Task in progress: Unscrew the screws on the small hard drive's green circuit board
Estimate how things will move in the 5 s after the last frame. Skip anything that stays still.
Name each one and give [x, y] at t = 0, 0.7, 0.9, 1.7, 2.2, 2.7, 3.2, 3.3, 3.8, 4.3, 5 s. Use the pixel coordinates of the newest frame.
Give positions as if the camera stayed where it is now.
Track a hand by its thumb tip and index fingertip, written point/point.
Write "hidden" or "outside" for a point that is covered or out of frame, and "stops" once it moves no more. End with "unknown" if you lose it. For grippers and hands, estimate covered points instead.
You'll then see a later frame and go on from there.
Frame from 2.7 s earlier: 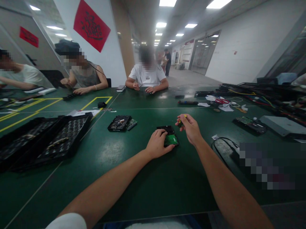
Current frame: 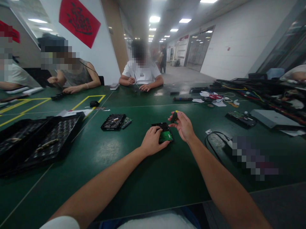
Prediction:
right hand: [179, 112]/[174, 113] [179, 112]/[175, 113] [176, 114]/[174, 114] [172, 117]/[173, 114] stops

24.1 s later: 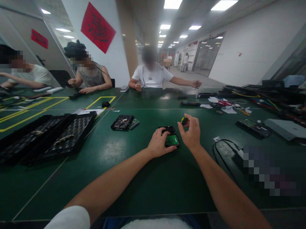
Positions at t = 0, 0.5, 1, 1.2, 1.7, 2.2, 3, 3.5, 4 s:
left hand: [175, 148]/[171, 134] [176, 148]/[172, 135] [177, 149]/[171, 135] [177, 149]/[171, 135] [177, 148]/[171, 135] [177, 148]/[171, 135] [175, 147]/[170, 133] [164, 134]/[165, 135] [164, 136]/[164, 136]

